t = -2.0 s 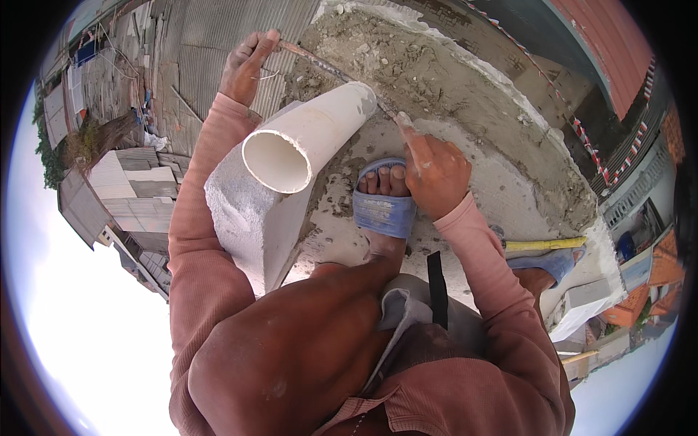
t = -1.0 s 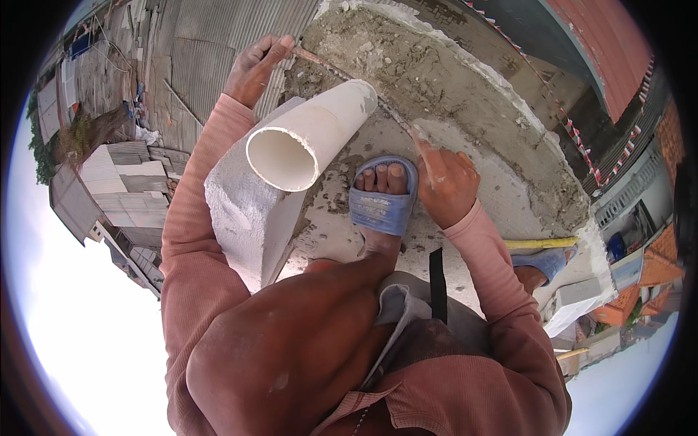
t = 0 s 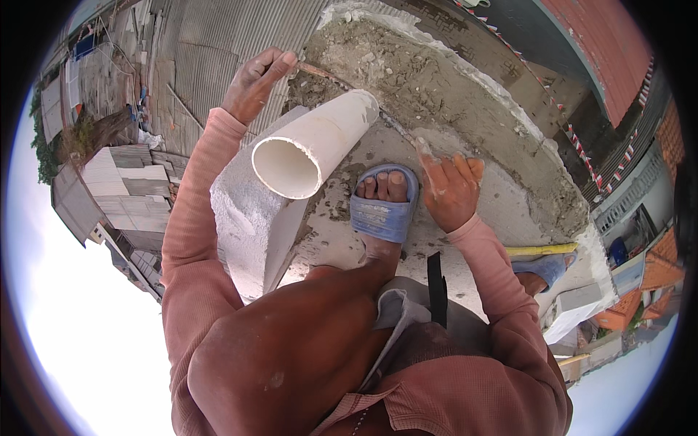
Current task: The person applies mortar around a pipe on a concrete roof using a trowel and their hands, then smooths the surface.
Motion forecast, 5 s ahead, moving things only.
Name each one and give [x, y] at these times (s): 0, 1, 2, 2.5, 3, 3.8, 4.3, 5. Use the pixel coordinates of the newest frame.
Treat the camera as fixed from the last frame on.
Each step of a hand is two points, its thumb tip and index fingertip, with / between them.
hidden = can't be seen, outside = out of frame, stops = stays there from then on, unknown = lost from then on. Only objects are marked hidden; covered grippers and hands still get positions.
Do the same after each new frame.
thin rusty hacksaw blade: [351, 87] [350, 86] [348, 91] [342, 84] [337, 83] [340, 79] [379, 123] [382, 117]
left hand: [274, 57]/[273, 70] [280, 51]/[278, 65] [280, 52]/[276, 71] [277, 51]/[274, 67] [274, 42]/[275, 57] [287, 42]/[285, 63] [300, 65]/[289, 83] [299, 57]/[285, 76]
right hand: [422, 165]/[412, 147] [419, 168]/[409, 145] [421, 166]/[408, 141] [417, 162]/[406, 139] [411, 162]/[404, 136] [408, 150]/[416, 150] [415, 156]/[422, 156] [419, 163]/[424, 164]

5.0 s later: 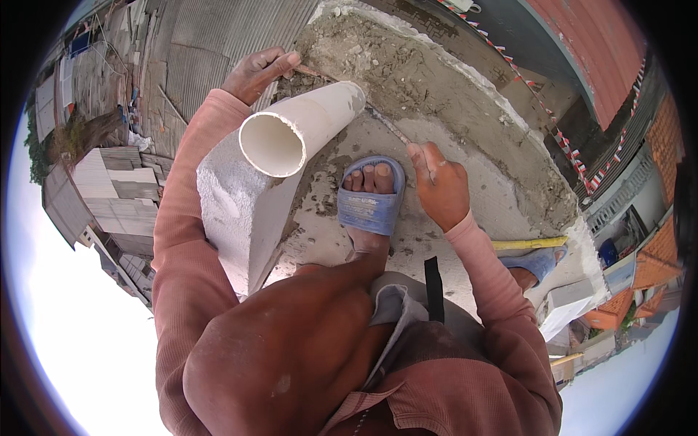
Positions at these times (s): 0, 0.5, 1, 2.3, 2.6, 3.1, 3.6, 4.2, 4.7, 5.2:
thin rusty hacksaw blade: [369, 108] [320, 73] [367, 106] [333, 75] [367, 107] [372, 111] [313, 68] [370, 112] [369, 110] [314, 69]
left hand: [288, 50]/[274, 69] [272, 32]/[261, 53] [286, 41]/[275, 60] [292, 37]/[277, 57] [299, 50]/[289, 68] [306, 47]/[289, 66] [264, 32]/[253, 54] [304, 53]/[281, 74] [289, 36]/[273, 54] [256, 28]/[240, 46]
right hand: [405, 153]/[410, 154] [387, 127]/[392, 130] [391, 143]/[395, 144] [393, 139]/[398, 144] [405, 157]/[406, 161] [407, 155]/[410, 161] [382, 125]/[387, 133] [426, 166]/[423, 191] [408, 155]/[412, 169] [382, 129]/[381, 144]

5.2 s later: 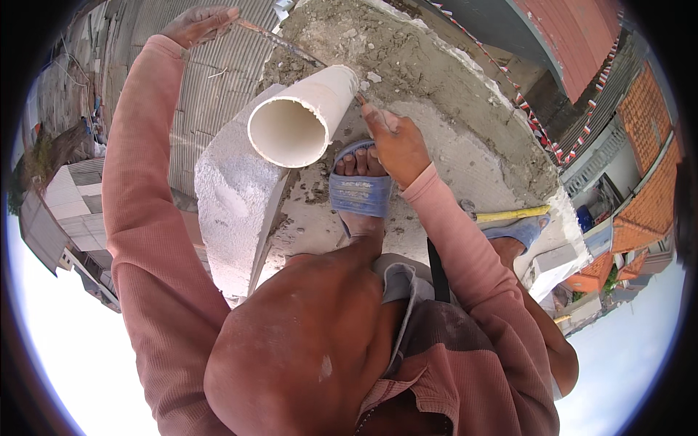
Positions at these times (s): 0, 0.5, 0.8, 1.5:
thin rusty hacksaw blade: [305, 56] [331, 66] [310, 56] [305, 56]
left hand: [243, 14]/[225, 33] [282, 30]/[256, 48] [244, 10]/[224, 29] [242, 12]/[220, 33]
right hand: [376, 116]/[372, 130] [397, 154]/[393, 159] [372, 127]/[371, 141] [370, 120]/[370, 129]

